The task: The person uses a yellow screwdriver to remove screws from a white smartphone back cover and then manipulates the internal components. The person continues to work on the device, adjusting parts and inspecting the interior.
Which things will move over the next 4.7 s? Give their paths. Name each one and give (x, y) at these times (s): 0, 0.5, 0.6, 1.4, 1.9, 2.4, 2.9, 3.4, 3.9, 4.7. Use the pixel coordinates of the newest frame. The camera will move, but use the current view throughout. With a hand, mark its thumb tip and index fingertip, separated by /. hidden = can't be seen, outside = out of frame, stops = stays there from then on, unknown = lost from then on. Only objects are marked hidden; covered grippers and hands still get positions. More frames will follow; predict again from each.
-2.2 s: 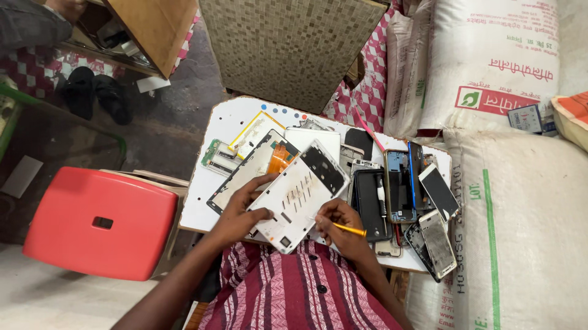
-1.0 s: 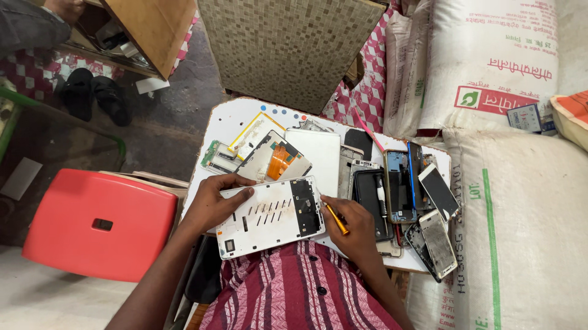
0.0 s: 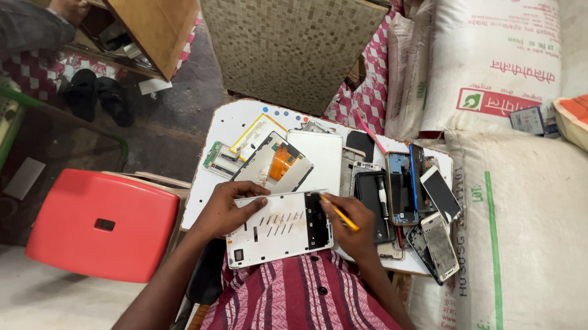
white tablet frame with slots and circuit board: (278, 229) (316, 200) (308, 195) (303, 195) (307, 191) (312, 190) (307, 176) stops
yellow screwdriver: (342, 215) (424, 219) (421, 221) (356, 218) (327, 221) (299, 201) (303, 193) (306, 191) (306, 193) (297, 203)
left hand: (265, 201)/(266, 194) (278, 212)/(296, 210) (281, 216)/(295, 211) (267, 237)/(280, 173) (284, 237)/(280, 178) (291, 236)/(287, 185) (292, 224)/(278, 172) (296, 221)/(278, 174) stops
right hand: (327, 207)/(326, 195) (425, 216)/(418, 205) (423, 218)/(415, 207) (345, 211)/(349, 205) (312, 225)/(313, 217) (292, 214)/(303, 182) (298, 204)/(311, 174) (303, 199)/(316, 172) (303, 200)/(315, 176) (294, 211)/(302, 194)

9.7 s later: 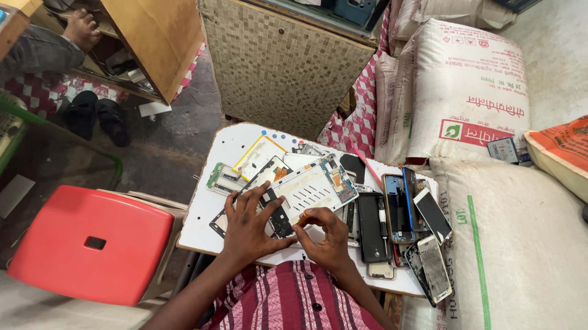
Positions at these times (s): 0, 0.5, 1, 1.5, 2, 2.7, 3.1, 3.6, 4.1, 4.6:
left hand: (296, 241)/(281, 200) (294, 237)/(279, 199) (293, 241)/(280, 199) (279, 233)/(281, 202) (283, 241)/(284, 223) (288, 245)/(286, 230) stops
right hand: (296, 227)/(308, 210) (295, 226)/(308, 209) (295, 230)/(302, 213) (294, 234)/(304, 216) (302, 227)/(314, 208) (302, 227)/(315, 209) (301, 227)/(315, 209) (302, 226)/(316, 207) (304, 224)/(318, 205) (305, 223)/(320, 204)

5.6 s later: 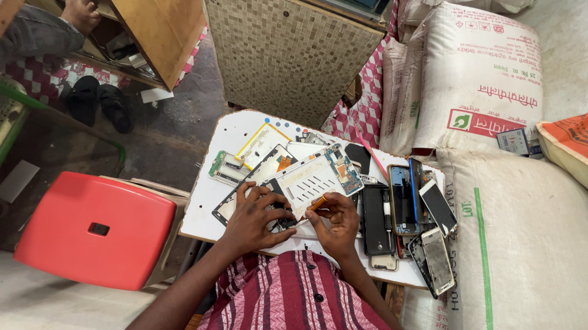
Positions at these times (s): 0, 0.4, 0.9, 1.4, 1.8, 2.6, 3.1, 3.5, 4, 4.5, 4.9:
left hand: (293, 234)/(288, 219) (293, 234)/(288, 219) (293, 234)/(288, 219) (293, 235)/(288, 220) (292, 234)/(288, 219) (294, 235)/(289, 220) (294, 235)/(289, 221) (294, 235)/(290, 221) (294, 235)/(289, 220) (294, 229)/(288, 221) (291, 220)/(286, 213)
right hand: (310, 215)/(325, 196) (309, 214)/(325, 195) (308, 215)/(324, 196) (309, 214)/(326, 195) (311, 214)/(327, 195) (310, 214)/(326, 195) (312, 210)/(331, 190) (313, 209)/(332, 188) (315, 208)/(333, 187) (314, 208)/(334, 189) (319, 205)/(339, 190)

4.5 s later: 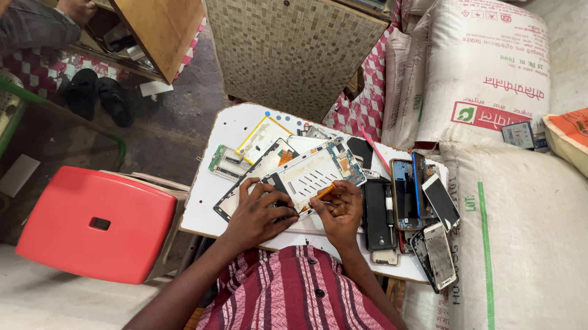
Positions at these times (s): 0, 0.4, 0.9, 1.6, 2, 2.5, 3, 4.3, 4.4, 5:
left hand: (295, 223)/(289, 215) (292, 214)/(287, 206) (289, 211)/(287, 204) (292, 216)/(287, 210) (288, 222)/(289, 213) (293, 230)/(289, 214) stops

